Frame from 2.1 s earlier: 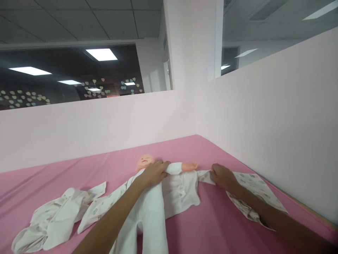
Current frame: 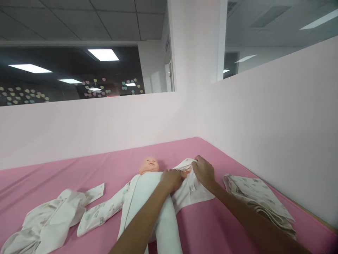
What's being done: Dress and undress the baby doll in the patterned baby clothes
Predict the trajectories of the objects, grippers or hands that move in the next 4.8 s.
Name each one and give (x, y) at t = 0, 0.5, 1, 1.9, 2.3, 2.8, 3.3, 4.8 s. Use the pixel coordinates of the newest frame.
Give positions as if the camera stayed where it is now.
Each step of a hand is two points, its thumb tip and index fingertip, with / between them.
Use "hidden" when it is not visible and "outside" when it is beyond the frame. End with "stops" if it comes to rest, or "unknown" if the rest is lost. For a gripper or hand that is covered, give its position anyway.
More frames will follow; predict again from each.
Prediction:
patterned long-sleeved baby shirt: (172, 189) (157, 195) (152, 200) (153, 201) (153, 195) stops
left hand: (183, 177)/(181, 179) (173, 183)/(172, 180) unknown
right hand: (196, 163)/(194, 164) (182, 180)/(179, 175) (177, 194)/(185, 198) unknown

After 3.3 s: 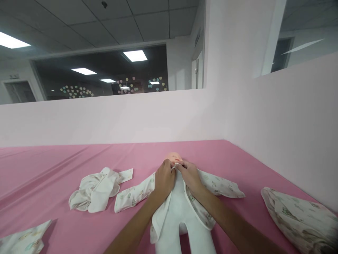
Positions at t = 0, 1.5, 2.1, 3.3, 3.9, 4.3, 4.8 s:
left hand: (172, 167)/(173, 168) (170, 168)/(170, 166) (172, 169)/(170, 169) (169, 181)/(167, 183) (169, 167)/(169, 169) (172, 167)/(173, 169) (173, 169)/(174, 171)
right hand: (177, 164)/(174, 166) (177, 170)/(175, 172) (178, 172)/(178, 173) (187, 172)/(189, 172) (184, 167)/(183, 169) stops

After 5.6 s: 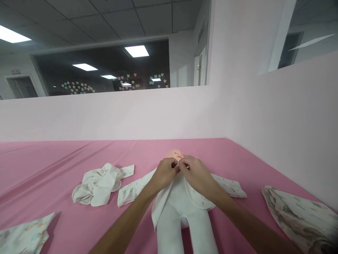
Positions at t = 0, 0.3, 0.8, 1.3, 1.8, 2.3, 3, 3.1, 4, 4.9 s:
left hand: (180, 166)/(175, 171) (177, 165)/(172, 170) (179, 176)/(178, 179) (172, 190)/(167, 183) (171, 189)/(165, 186) (180, 176)/(171, 177) (180, 173)/(174, 176) (181, 173)/(174, 176) (182, 178)/(173, 177) (177, 170)/(176, 179)
right hand: (184, 163)/(184, 172) (183, 165)/(187, 173) (183, 178)/(188, 179) (201, 180)/(203, 181) (209, 174)/(212, 178) (197, 168)/(205, 173) (191, 171)/(193, 177) (191, 172)/(191, 179) (188, 171)/(189, 179) (184, 172)/(181, 179)

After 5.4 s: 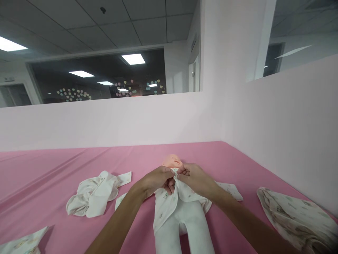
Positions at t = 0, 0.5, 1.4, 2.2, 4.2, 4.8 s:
patterned long-sleeved baby shirt: (178, 191) (179, 192) (178, 190) (178, 192) (179, 198) (176, 199)
left hand: (175, 174)/(173, 182) (178, 176)/(175, 185) (176, 171)/(172, 179) (176, 176)/(177, 175) (157, 212)/(157, 207) (153, 215)/(154, 197)
right hand: (180, 175)/(179, 179) (179, 177)/(181, 179) (180, 174)/(178, 176) (179, 172)/(178, 172) (208, 207)/(211, 215) (205, 217)/(203, 214)

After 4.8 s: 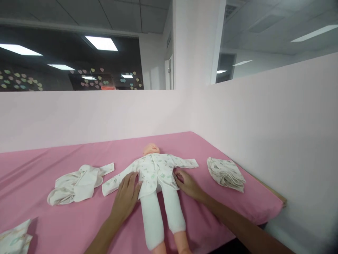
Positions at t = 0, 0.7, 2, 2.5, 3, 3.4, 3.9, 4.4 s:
patterned long-sleeved baby shirt: (155, 171) (157, 174) (163, 175) stops
patterned baby pants: (226, 174) (226, 174) (224, 172) (194, 175) (193, 192) (199, 209) (191, 228) (194, 230)
left hand: (139, 183)/(139, 173) (146, 193)/(143, 177) unknown

